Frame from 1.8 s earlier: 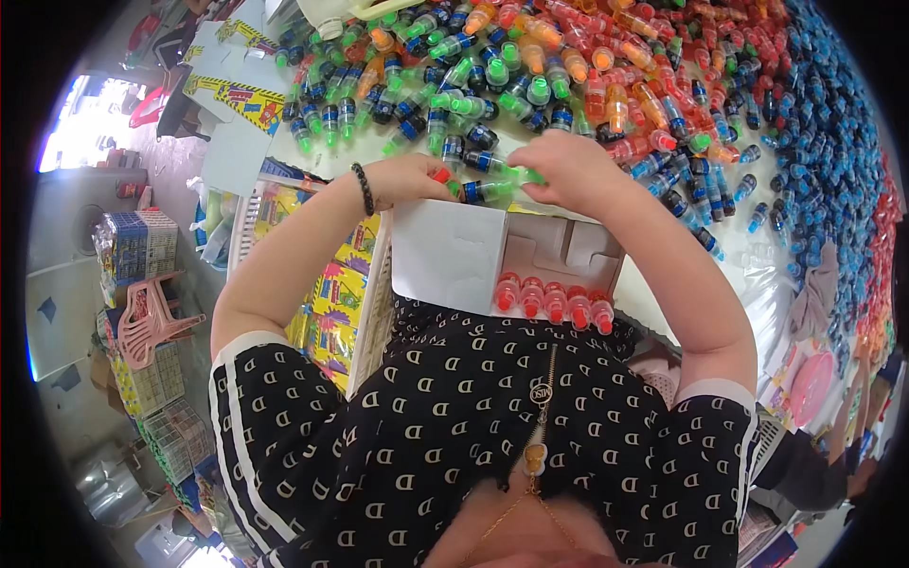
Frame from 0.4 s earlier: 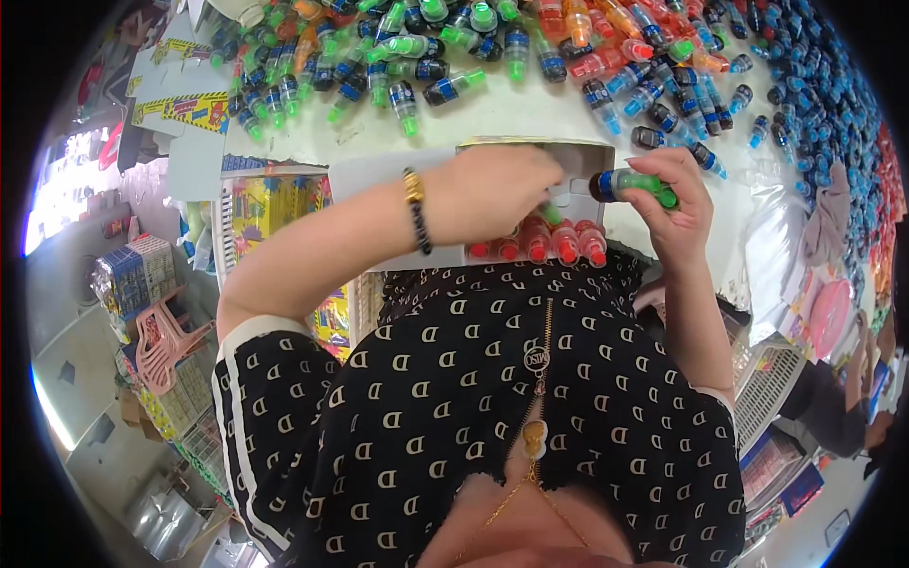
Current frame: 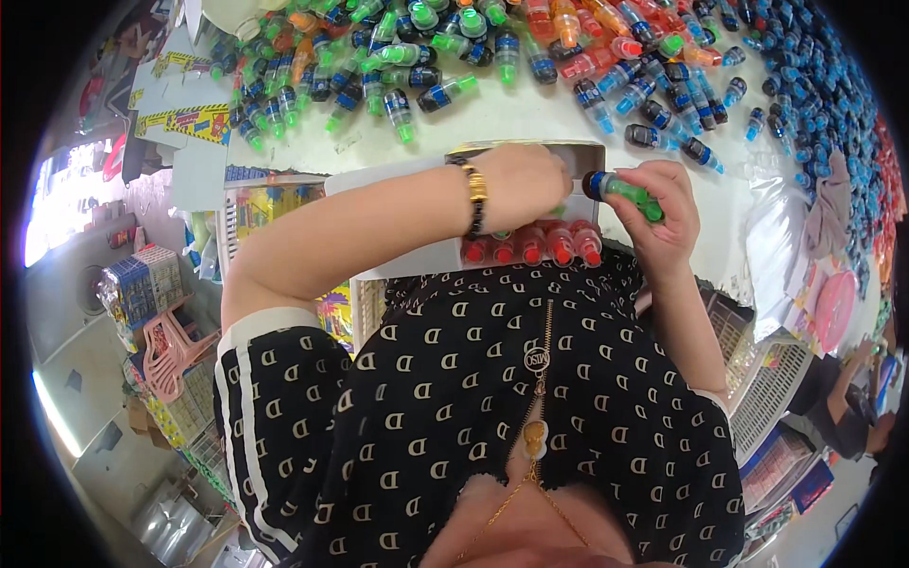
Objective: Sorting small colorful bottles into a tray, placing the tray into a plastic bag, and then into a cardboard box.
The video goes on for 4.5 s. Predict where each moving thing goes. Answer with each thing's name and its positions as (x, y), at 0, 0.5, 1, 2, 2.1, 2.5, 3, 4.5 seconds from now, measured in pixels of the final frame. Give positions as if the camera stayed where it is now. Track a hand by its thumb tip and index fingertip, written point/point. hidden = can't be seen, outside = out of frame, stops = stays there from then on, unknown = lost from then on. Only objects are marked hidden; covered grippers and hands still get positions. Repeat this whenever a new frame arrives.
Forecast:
bunch of red and green bottles: (518, 220) (516, 231) (510, 229) (495, 230) stops
bunch of green-capped bottles: (622, 192) (583, 226) (573, 230) stops
bunch of orange and blue bottles: hidden hidden hidden hidden (590, 78) (606, 100) (576, 92) (510, 206)
bunch of blue-capped bottles: hidden hidden hidden (642, 140) (641, 149) (719, 180) (777, 129) (568, 212)
left hand: (538, 205)/(542, 191) (526, 258)/(533, 221) (523, 231)/(535, 188) (574, 41)/(592, 33) (574, 70)/(594, 61) (590, 126)/(597, 121) (590, 108)/(595, 89) (503, 237)/(525, 197)
right hand: (609, 200)/(622, 175) (561, 240)/(563, 213) (558, 244)/(548, 218) (662, 165)/(669, 144) (657, 171)/(668, 154) (716, 172)/(728, 165) (771, 143)/(772, 127) (559, 215)/(545, 196)

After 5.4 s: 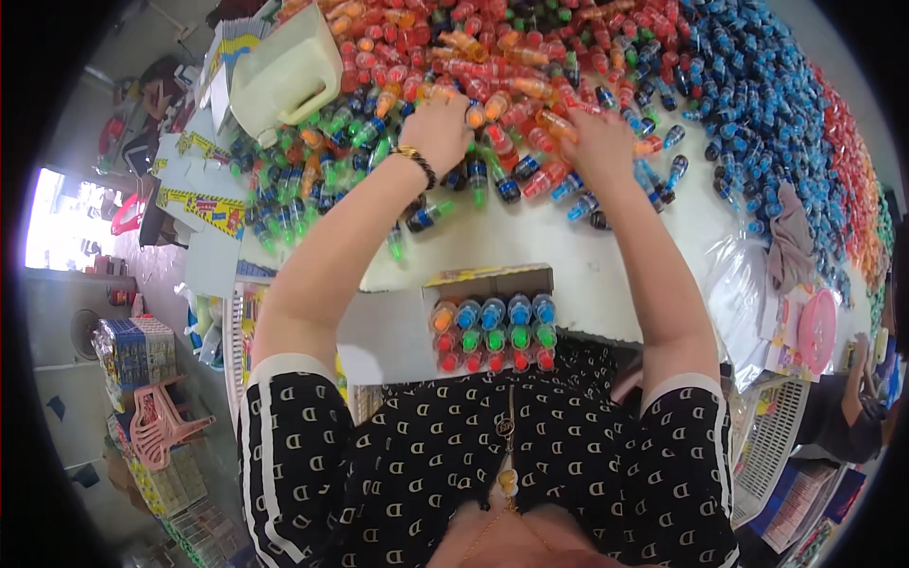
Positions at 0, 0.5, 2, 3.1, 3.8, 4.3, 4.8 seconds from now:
yellow cardboard display box: (476, 321) (476, 321) (476, 321) (479, 313) (480, 315) (506, 290) (508, 290)
clear plastic bag: hidden hidden hidden (712, 312) (712, 312) (737, 305) (750, 300)
bunch of orange bottles: (480, 114) (485, 100) (463, 275) (457, 276) (460, 275) hidden hidden
bunch of orange bottles: (560, 126) (538, 97) (606, 225) (532, 264) (544, 262) stops
left hand: (470, 129)/(467, 108) (490, 129)/(505, 106) (455, 274)/(459, 254) (444, 277)/(442, 247) (358, 303)/(373, 249) (487, 297)/(501, 260) (519, 281)/(534, 269)
right hand: (573, 137)/(576, 118) (546, 106)/(551, 96) (595, 224)/(593, 211) (513, 288)/(519, 261) (535, 258)/(524, 230) (733, 303)/(739, 304) (764, 278)/(761, 274)

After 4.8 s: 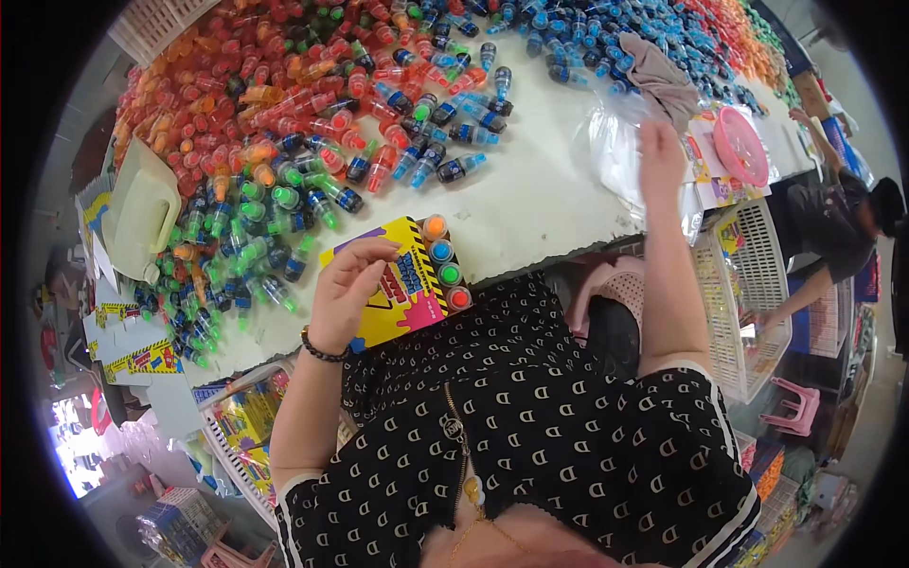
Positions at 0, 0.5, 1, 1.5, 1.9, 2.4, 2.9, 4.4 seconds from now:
yellow cardboard display box: (392, 281) (392, 281) (392, 281) (392, 281) (396, 276) (418, 307) (402, 326) (329, 555)
clear plastic bag: (636, 153) (310, 234) (230, 298) (256, 244) (331, 182) (355, 208) (365, 288) (321, 560)
left hand: (387, 270)/(398, 250) (311, 250)/(331, 250) (281, 246)/(270, 243) (219, 296)/(210, 286) (324, 261)/(330, 252) (341, 295)/(340, 290) (373, 374)/(369, 356) (327, 551)/(328, 542)
right hand: (642, 126)/(639, 124) (377, 270)/(360, 250) (332, 236)/(309, 223) (434, 106)/(431, 94) (461, 208)/(451, 194) (470, 248)/(458, 232) (483, 301)/(477, 293) (447, 273)/(438, 272)

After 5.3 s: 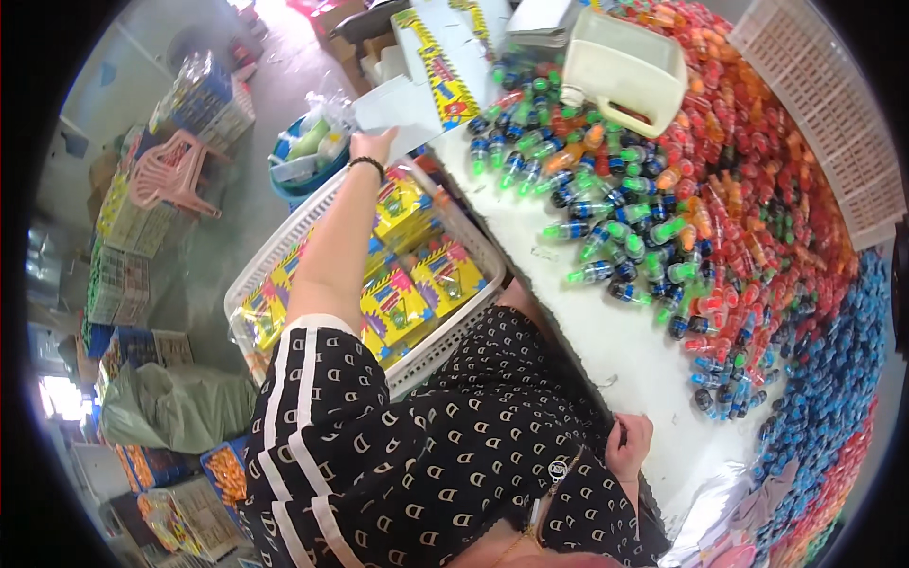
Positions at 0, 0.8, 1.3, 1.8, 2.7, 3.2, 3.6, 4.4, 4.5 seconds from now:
yellow cardboard display box: (433, 78) (616, 181) (684, 359) (679, 394) (622, 391) (608, 406) (654, 439) (603, 394) (603, 397)
left hand: (395, 129)/(370, 138) (429, 209)/(434, 182) (559, 341)/(564, 301) (621, 295)/(644, 226) (596, 359)/(613, 319) (601, 374)/(621, 341) (665, 441)/(696, 384) (626, 367)/(641, 337) (625, 369)/(639, 337)
right hand: (619, 424)/(620, 416) (684, 393)/(712, 377) (691, 419)/(711, 417) (664, 470)/(669, 464) (680, 434)/(707, 407) (619, 418)/(650, 374) (637, 453)/(709, 409) (597, 413)/(605, 386) (599, 417)/(604, 393)

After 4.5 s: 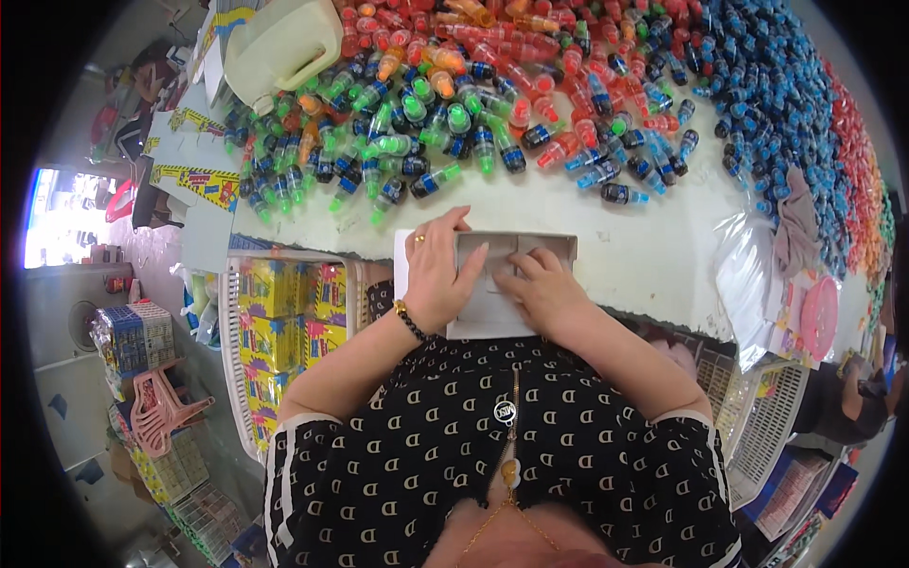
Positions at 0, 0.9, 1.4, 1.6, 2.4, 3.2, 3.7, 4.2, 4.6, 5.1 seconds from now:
bunch of red bottles: hidden (534, 96) (559, 103) (567, 93) (498, 321) (481, 309) stops
bunch of red bottles: hidden (592, 57) (582, 79) (588, 127) (535, 316) stops
left hand: (480, 249)/(464, 211) (528, 66)/(522, 76) (555, 121)/(560, 109) (549, 112)/(552, 99) (507, 334)/(512, 313) (535, 118)/(534, 113) (547, 177)/(558, 172) (545, 168)/(554, 163) (550, 118)/(543, 110) (534, 145)/(527, 130)
right hand: (522, 301)/(503, 278) (595, 52)/(595, 33) (603, 84)/(591, 68) (611, 139)/(594, 133) (542, 334)/(522, 326) (613, 163)/(600, 148) (572, 104)/(558, 91) (570, 99)/(562, 82) (586, 84)/(589, 66) (530, 112)/(511, 103)

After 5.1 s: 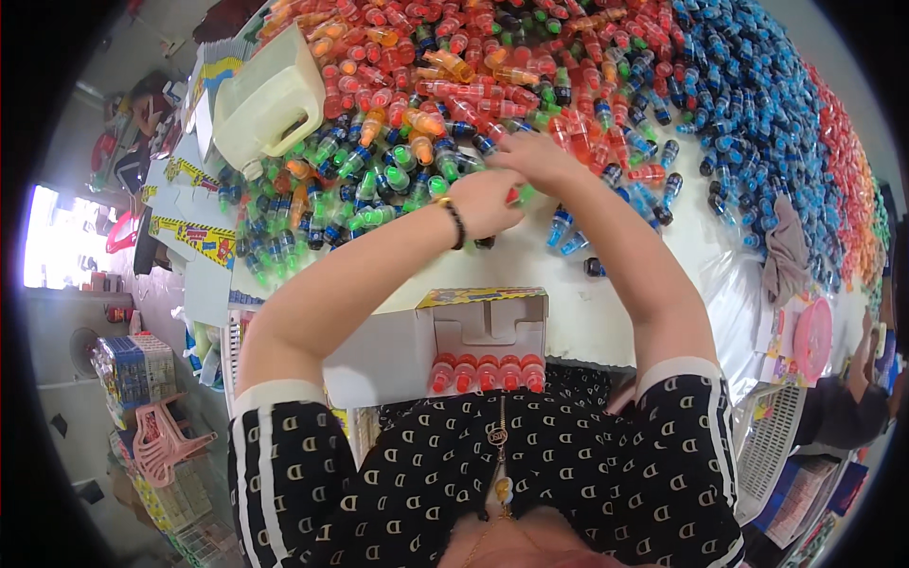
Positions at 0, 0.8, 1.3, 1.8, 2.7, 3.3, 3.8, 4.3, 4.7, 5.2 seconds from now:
bunch of red and green bottles: (517, 196) (471, 235) (471, 238) (463, 301) (473, 363) (445, 361) stops
bunch of green-capped bottles: hidden hidden (638, 146) (593, 231) (514, 357) (507, 359) stops
bunch of orange and blue bottles: hidden hidden hidden hidden hidden (424, 127) (515, 195) (544, 222) (591, 264) (474, 308)
bunch of blue-capped bottles: hidden hidden hidden hidden hidden (653, 213) (658, 204) (662, 222) (630, 278) (552, 316)
left hand: (514, 209)/(508, 192) (481, 221)/(477, 207) (480, 220)/(482, 209) (471, 309)/(482, 281) (472, 386)/(485, 348) (407, 147)/(422, 134) (545, 163)/(551, 164) (537, 236)/(559, 212) (602, 266)/(591, 256) (491, 324)/(484, 308)
right hand: (511, 170)/(492, 162) (601, 190)/(591, 175) (643, 165)/(640, 157) (602, 238)/(591, 216) (511, 380)/(499, 342) (639, 246)/(638, 223) (655, 206)/(657, 190) (646, 223)/(656, 206) (626, 264)/(622, 259) (533, 331)/(533, 290)

